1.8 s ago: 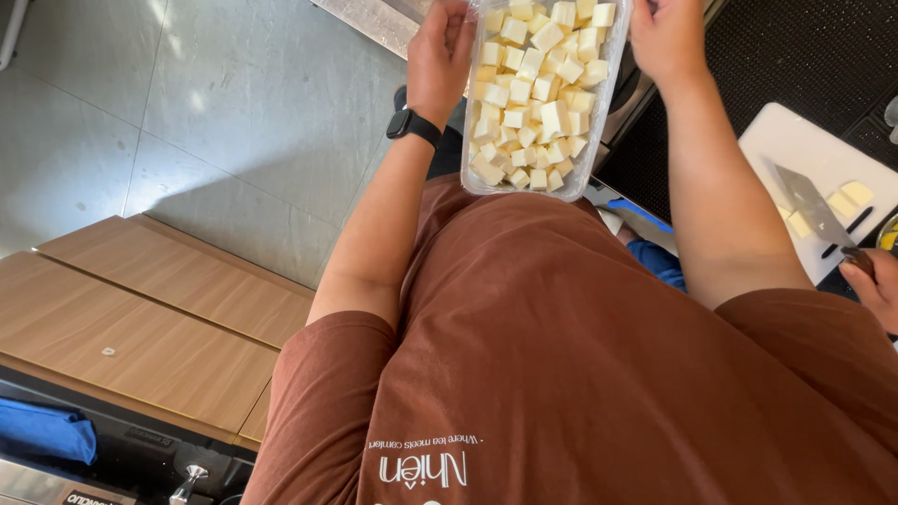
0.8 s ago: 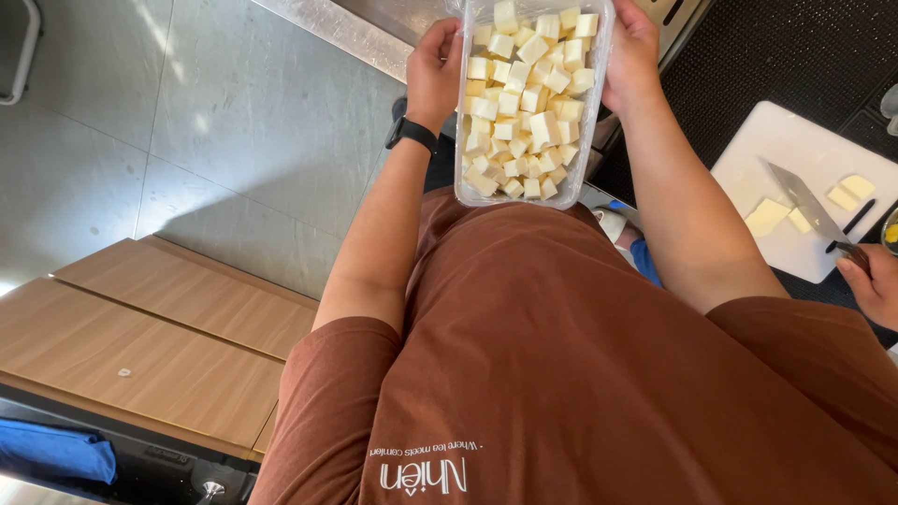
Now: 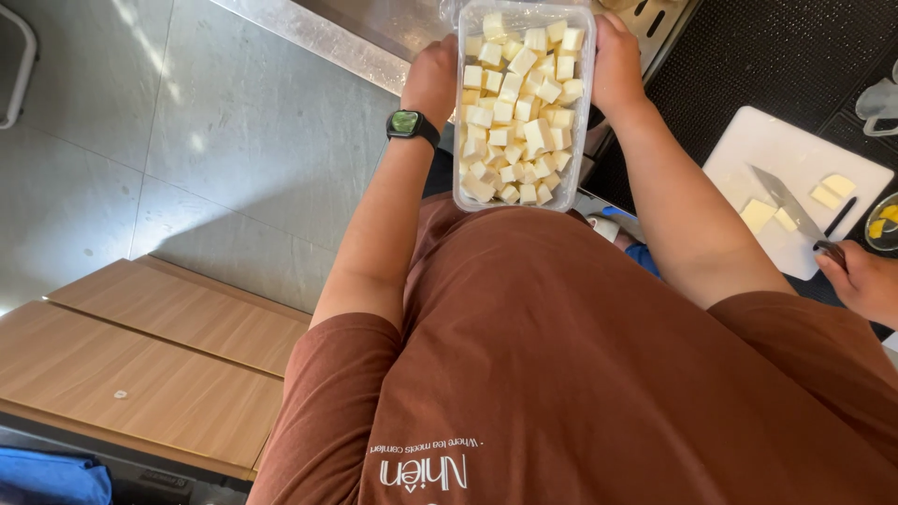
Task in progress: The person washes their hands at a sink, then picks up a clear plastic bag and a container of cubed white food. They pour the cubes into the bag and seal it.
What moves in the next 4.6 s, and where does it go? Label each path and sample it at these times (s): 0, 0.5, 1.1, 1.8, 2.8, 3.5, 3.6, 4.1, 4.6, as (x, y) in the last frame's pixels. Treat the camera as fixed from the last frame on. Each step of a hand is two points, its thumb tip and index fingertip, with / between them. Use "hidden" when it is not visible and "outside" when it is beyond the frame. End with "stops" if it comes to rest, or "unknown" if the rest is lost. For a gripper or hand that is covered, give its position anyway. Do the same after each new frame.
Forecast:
clear plastic container of white cubes: (521, 108) (518, 106) (521, 109) (517, 110) (516, 106) (514, 109) (514, 108) (515, 103) (502, 98)
clear plastic bag with white label: (516, 3) outside outside outside outside outside outside (542, 6) outside
left hand: (445, 61)/(454, 57) (454, 41)/(451, 68) (461, 79)/(455, 91) (453, 54)/(448, 30) (534, 26)/(537, 11) (532, 10)/(544, 12) (531, 22)/(552, 7) (556, 34)/(566, 27) (549, 20)/(562, 11)
right hand: (576, 39)/(569, 27) (579, 29)/(588, 33) (578, 36)/(573, 30) (581, 35)/(585, 30) (591, 37)/(586, 40) (593, 34)/(594, 33) (596, 34)/(598, 37) (598, 42)/(595, 44) (591, 33)/(585, 31)

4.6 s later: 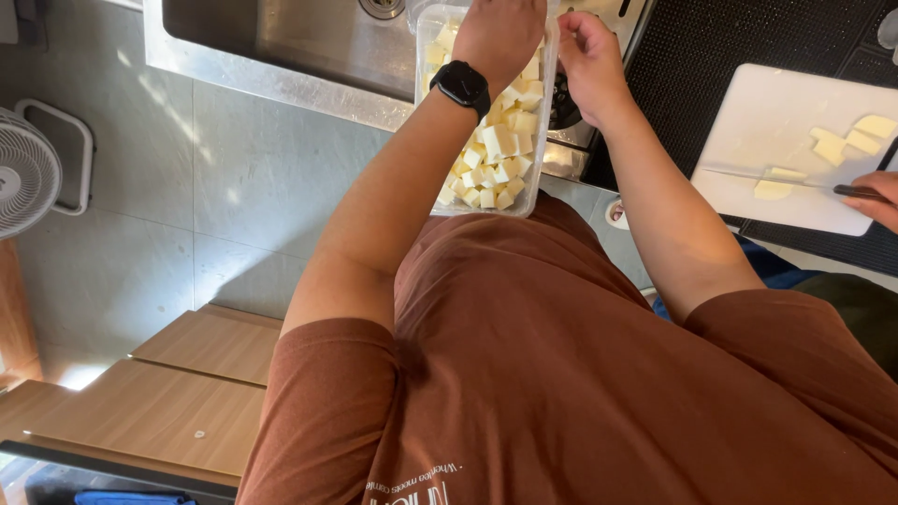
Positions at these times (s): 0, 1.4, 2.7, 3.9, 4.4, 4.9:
clear plastic container of white cubes: (485, 109) (467, 106) stops
clear plastic bag with white label: (484, 4) outside outside outside outside outside
left hand: (514, 25)/(526, 13) (402, 25)/(392, 9) (401, 43)/(405, 47) outside outside outside
right hand: (557, 29)/(551, 29) (528, 23)/(543, 38) (534, 6)/(542, 15) outside unknown

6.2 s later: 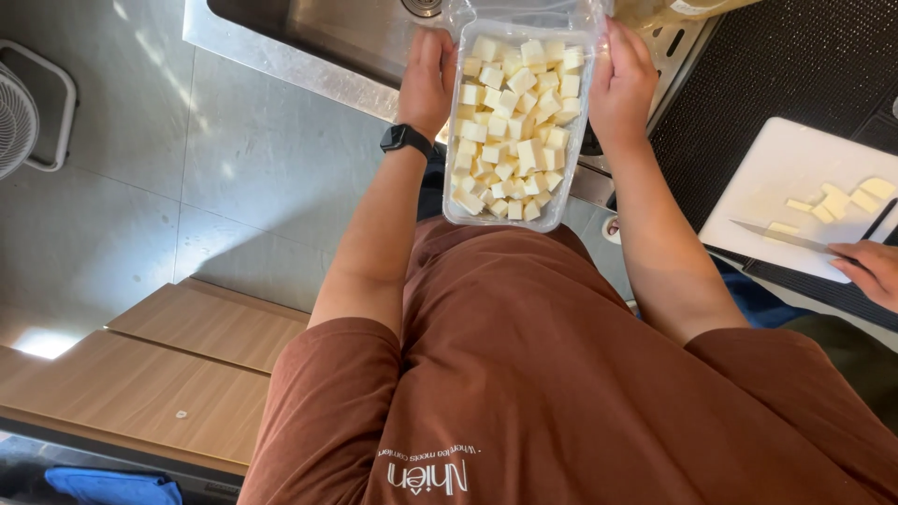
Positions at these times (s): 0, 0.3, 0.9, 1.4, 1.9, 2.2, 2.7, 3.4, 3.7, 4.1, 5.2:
clear plastic bag with white label: (528, 11) (527, 17) (527, 19) (527, 27) (532, 24) (529, 27) (529, 31) (537, 41) (537, 39) (530, 35) (533, 32)
left hand: (450, 49)/(448, 55) (453, 44)/(448, 30) (468, 41)/(457, 41) (469, 62)/(467, 74) (459, 74)/(452, 90) (455, 62)/(463, 49) (452, 57)/(456, 63) (459, 50)/(456, 62) (458, 50)/(453, 63) (453, 63)/(458, 69) (458, 38)/(461, 37)
right hand: (606, 39)/(601, 14) (605, 38)/(604, 25) (576, 49)/(583, 33) (572, 55)/(589, 57) (584, 69)/(597, 72) (592, 66)/(595, 73) (591, 73)/(591, 83) (618, 51)/(617, 62) (618, 58)/(617, 64) (581, 73)/(583, 71) (586, 67)/(586, 87)

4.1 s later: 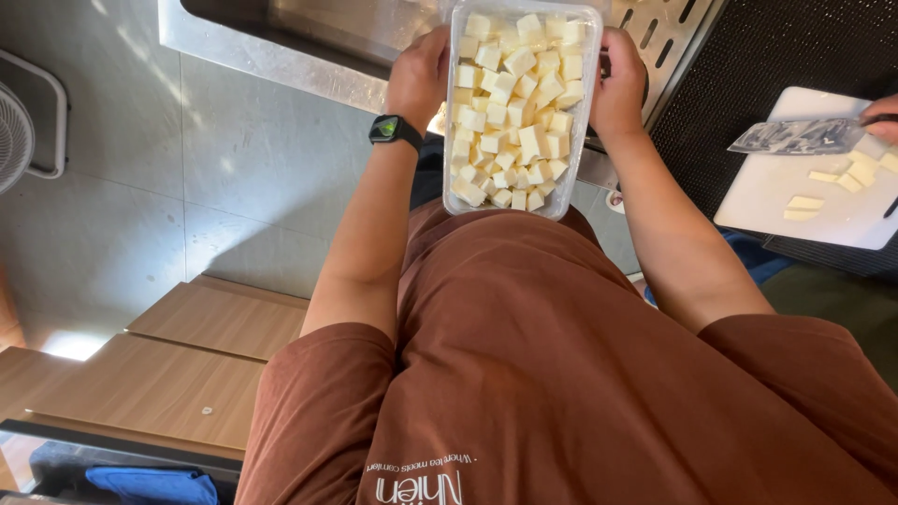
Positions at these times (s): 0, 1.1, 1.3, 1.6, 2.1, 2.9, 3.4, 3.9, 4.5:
clear plastic container of white cubes: (518, 109) (519, 108) (516, 108) (517, 108) (510, 111) (510, 114) (511, 114) (511, 95) (509, 82)
clear plastic bag with white label: (525, 7) (528, 4) outside outside outside outside outside outside outside
left hand: (444, 45)/(449, 51) (447, 18)/(450, 16) (449, 22)/(448, 16) (441, 30)/outside (463, 44)/(471, 31) (447, 56)/(448, 56) (461, 63)/(458, 56) (454, 30)/(462, 41) (449, 39)/(445, 49)
right hand: (584, 46)/(585, 44) (589, 40)/(589, 62) (587, 42)/(597, 65) (591, 35)/(612, 35) (577, 31)/(583, 32) (577, 45)/(579, 46) (569, 56)/(588, 54) (571, 24)/(588, 18) (561, 28)/(577, 6)

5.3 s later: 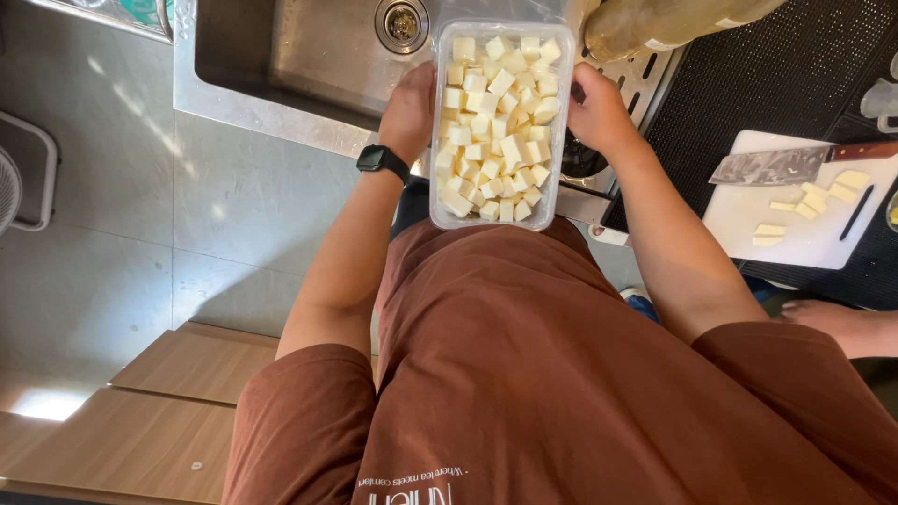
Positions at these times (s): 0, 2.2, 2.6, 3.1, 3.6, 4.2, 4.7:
clear plastic container of white cubes: (500, 128) (546, 164) (553, 175) (570, 165) (555, 149) (552, 159) (545, 151)
clear plastic bag with white label: (505, 15) (474, 141) (445, 137) (441, 140) (428, 132) (448, 152) (446, 144)
left hand: (442, 80)/(446, 80) (475, 128)/(464, 102) (482, 182)/(477, 166) (502, 187)/(516, 169) (507, 188)/(511, 184) (532, 203)/(533, 236) (566, 167)/(539, 181)
right hand: (551, 94)/(556, 85) (619, 193)/(619, 175) (643, 173)/(646, 152) (664, 141)/(654, 121) (662, 128)/(647, 111) (652, 127)/(637, 107) (637, 164)/(622, 154)

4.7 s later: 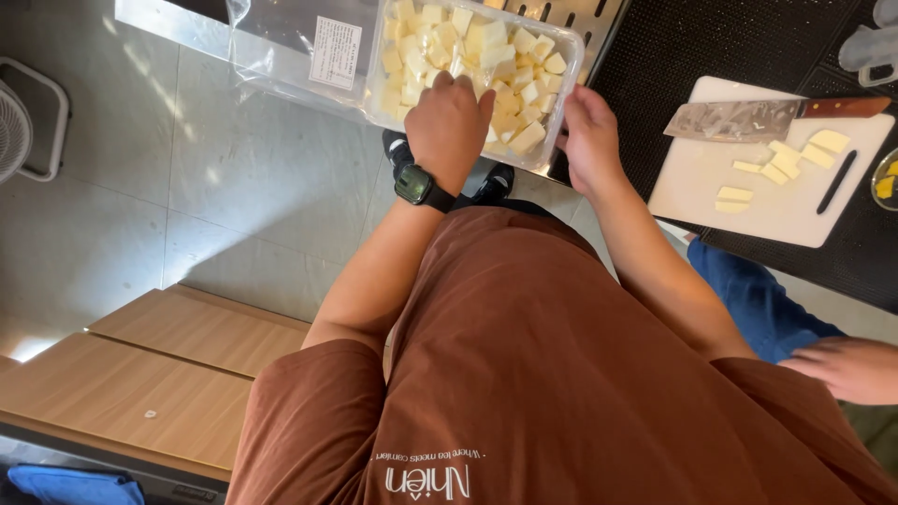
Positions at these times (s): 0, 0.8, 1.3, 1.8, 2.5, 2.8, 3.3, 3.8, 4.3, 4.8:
clear plastic container of white cubes: (470, 79) (468, 76) (435, 83) (457, 48) (473, 59) (495, 78) (498, 83) (521, 104) (493, 87) (468, 65)
clear plastic bag with white label: (356, 56) (361, 49) (381, 65) (412, 36) (448, 48) (472, 68) (476, 74) (506, 97) (477, 80) (465, 72)
left hand: (489, 94)/(462, 109) (473, 71)/(462, 90) (504, 99)/(493, 110) (513, 94)/(500, 111) (554, 141)/(536, 147) (565, 164)/(544, 165) (585, 166)/(562, 172) outside outside (499, 182)/(481, 188)
right hand: (565, 95)/(553, 87) (544, 106)/(543, 87) (515, 132)/(512, 128) (515, 124)/(517, 107) (545, 153)/(562, 111) (553, 158)/(555, 146) (570, 160)/(558, 163) (583, 163)/(576, 162) (548, 145)/(546, 141) (508, 127)/(508, 120)

